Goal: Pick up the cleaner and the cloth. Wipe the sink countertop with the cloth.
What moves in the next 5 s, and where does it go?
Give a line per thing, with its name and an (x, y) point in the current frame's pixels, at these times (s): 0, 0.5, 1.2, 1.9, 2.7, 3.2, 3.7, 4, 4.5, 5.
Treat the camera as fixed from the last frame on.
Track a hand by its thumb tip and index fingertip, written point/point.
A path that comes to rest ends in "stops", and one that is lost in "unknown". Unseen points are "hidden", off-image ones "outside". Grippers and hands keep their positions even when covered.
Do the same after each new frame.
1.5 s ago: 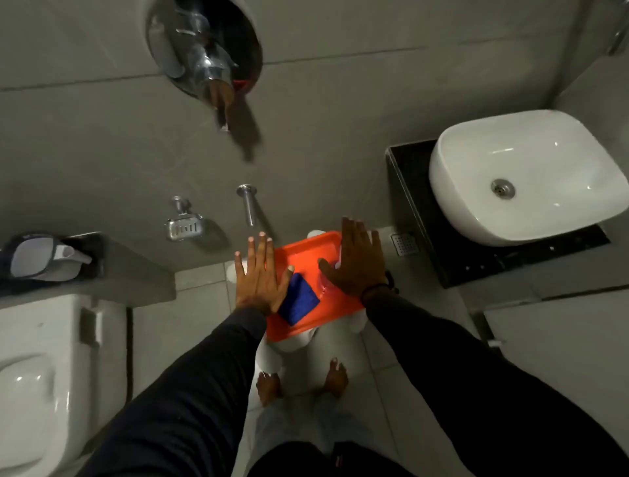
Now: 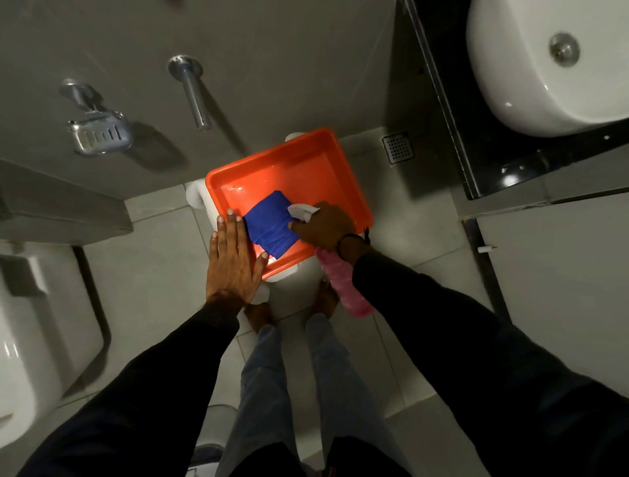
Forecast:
pink spray bottle: (337, 268) (341, 242) (341, 176) stops
blue cloth: (272, 224) (272, 224) (272, 224) (272, 227) (446, 264) (534, 208) (525, 173) (507, 170) (547, 162) outside
left hand: (266, 251)/(237, 219) (265, 252)/(236, 219) (263, 250)/(239, 218) (264, 226)/(253, 226) (416, 259)/(425, 255) (516, 197)/(514, 185) (487, 126)/(482, 133) (574, 46)/(568, 9) (590, 66)/(566, 25) (582, 64)/(570, 19)
right hand: (292, 223)/(291, 207) (303, 186)/(305, 165) (325, 202)/(349, 192) (278, 231)/(289, 233) (459, 263)/(471, 270) (542, 215)/(546, 217) (537, 187)/(553, 170) (491, 204)/(496, 170) (535, 191)/(539, 159) (613, 163)/(619, 136)

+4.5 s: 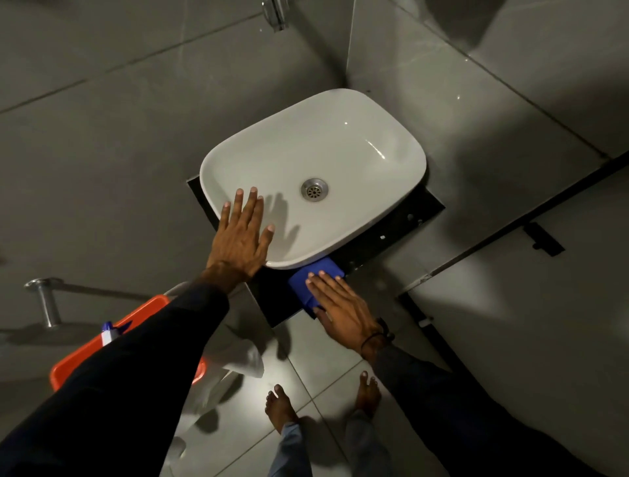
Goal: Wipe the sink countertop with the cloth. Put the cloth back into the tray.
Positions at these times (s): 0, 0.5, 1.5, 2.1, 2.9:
blue cloth: (316, 281) (401, 230) (398, 234) (287, 308) (281, 329)
left hand: (269, 227)/(256, 199) (268, 225)/(256, 197) (267, 225)/(253, 197) (248, 260)/(229, 233) (262, 340)/(266, 345)
right hand: (318, 307)/(313, 279) (396, 256)/(393, 232) (394, 263)/(386, 231) (286, 337)/(274, 302) (286, 327)/(296, 329)

